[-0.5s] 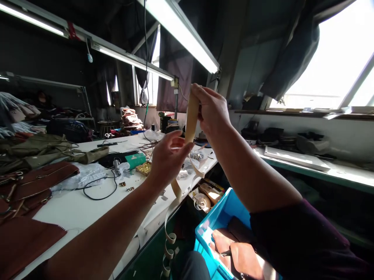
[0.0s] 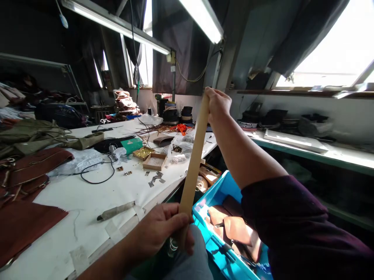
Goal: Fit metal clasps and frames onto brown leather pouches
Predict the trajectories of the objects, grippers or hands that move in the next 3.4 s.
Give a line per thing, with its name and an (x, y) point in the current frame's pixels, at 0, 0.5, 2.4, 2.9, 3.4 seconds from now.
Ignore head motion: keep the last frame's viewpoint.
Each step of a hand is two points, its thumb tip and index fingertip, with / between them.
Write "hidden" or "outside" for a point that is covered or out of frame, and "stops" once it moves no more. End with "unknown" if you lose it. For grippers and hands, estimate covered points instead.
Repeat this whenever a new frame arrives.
beige tape strip: (194, 167) (151, 202) (120, 212) (88, 234) (52, 246)
left hand: (191, 212)/(189, 223) (137, 214)/(135, 229) (103, 223)/(100, 238) (77, 239)/(74, 254) (39, 246)/(50, 254)
right hand: (208, 83)/(205, 88) (170, 169)/(172, 166) (149, 181)/(145, 174) (84, 245)/(99, 234) (42, 251)/(54, 247)

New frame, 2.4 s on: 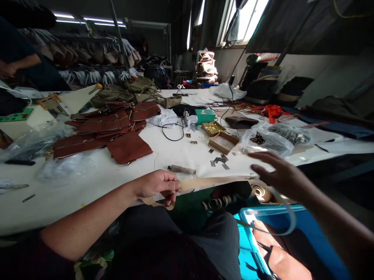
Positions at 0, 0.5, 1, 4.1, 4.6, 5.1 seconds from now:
beige tape strip: (196, 184) (170, 186) (152, 181) hidden (157, 194) (162, 188)
brown leather pouch: (129, 148) (129, 148) (129, 148) (134, 141) (146, 154) (146, 154)
left hand: (183, 186)/(176, 193) (164, 185)/(160, 193) (147, 176)/(150, 184) (117, 152)/(120, 149) (149, 175)/(154, 173) (160, 170)/(169, 171)
right hand: (233, 169)/(228, 158) (169, 195)/(177, 191) (150, 184)/(153, 182) unknown

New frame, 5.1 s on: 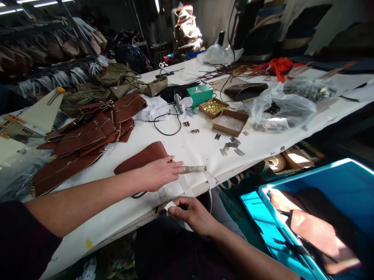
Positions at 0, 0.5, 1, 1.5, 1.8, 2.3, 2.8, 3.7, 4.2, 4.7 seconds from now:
beige tape strip: (172, 208) (174, 204) (176, 208) (185, 199) (178, 199) (172, 199) (202, 187) (204, 185) (206, 187) (246, 200)
brown leather pouch: (142, 161) (145, 163) (161, 195) (167, 214) (160, 217) (158, 222) (149, 229) (152, 232) (157, 240) (159, 240)
left hand: (165, 180)/(175, 178) (150, 169)/(158, 159) (155, 180)/(161, 161) (167, 183)/(164, 185) (160, 191)/(156, 196) (160, 198)/(160, 201) (164, 205)/(158, 203) (166, 206)/(159, 209) (167, 216)/(163, 223) (162, 215)/(152, 221)
right hand: (169, 206)/(171, 213) (172, 205)/(171, 209) (173, 206)/(174, 212) (181, 199)/(184, 205) (177, 198)/(183, 200) (168, 197)/(175, 198) (167, 202)/(173, 203) (168, 204)/(175, 205) (173, 220)/(179, 221) (242, 184)/(249, 196)

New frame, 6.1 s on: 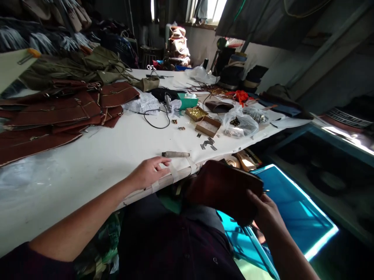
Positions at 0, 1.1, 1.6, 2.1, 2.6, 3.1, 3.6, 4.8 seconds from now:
brown leather zip pouch: (58, 110) (58, 110) (58, 110) (83, 112) (134, 175) (138, 171) (128, 178) (128, 178)
gold metal clasp: (181, 128) (181, 128) (181, 128) (181, 128) (181, 128) (165, 143) (139, 166) (133, 168)
left hand: (170, 172)/(171, 163) (133, 172)/(137, 173) (42, 123)/(35, 110) (56, 115)/(63, 107) (133, 192)/(142, 182) (131, 170)/(134, 164) (130, 153)/(131, 154) (124, 163)/(121, 156)

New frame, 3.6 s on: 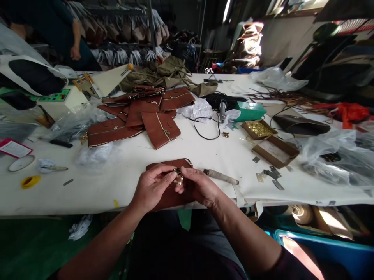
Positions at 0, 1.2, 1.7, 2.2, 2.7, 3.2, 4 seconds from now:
brown leather zip pouch: (169, 187) (169, 187) (169, 187) (169, 187) (166, 185) (169, 191) (169, 194)
gold metal clasp: (178, 177) (173, 177) (173, 176) (174, 178) (170, 179) stops
left hand: (178, 172)/(177, 170) (169, 179)/(167, 169) (170, 172)/(175, 161) (173, 172)/(177, 163) (163, 169)/(162, 163) (161, 173)/(156, 171) (162, 182)/(169, 172)
right hand: (181, 168)/(176, 179) (172, 177)/(174, 178) (174, 170)/(175, 171) (175, 170)/(177, 171) (174, 170)/(175, 172) (173, 172)/(174, 173) (170, 179)/(172, 182)

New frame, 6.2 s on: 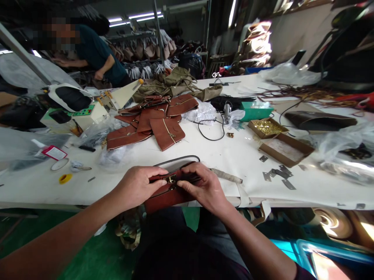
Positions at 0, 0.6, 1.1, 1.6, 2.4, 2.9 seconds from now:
brown leather zip pouch: (171, 189) (164, 182) (145, 217) (147, 223) (159, 219) (140, 173)
gold metal clasp: (171, 180) (167, 190) (151, 187) (151, 192) (157, 190) hidden
left hand: (166, 181)/(170, 175) (159, 184)/(168, 181) (144, 188)/(150, 179) (143, 198)/(153, 181) (152, 194)/(160, 180) (137, 199)/(147, 183)
right hand: (177, 182)/(180, 175) (171, 184)/(172, 180) (166, 186)/(166, 186) (152, 189)/(161, 195) (161, 185)/(169, 199) (140, 195)/(150, 190)

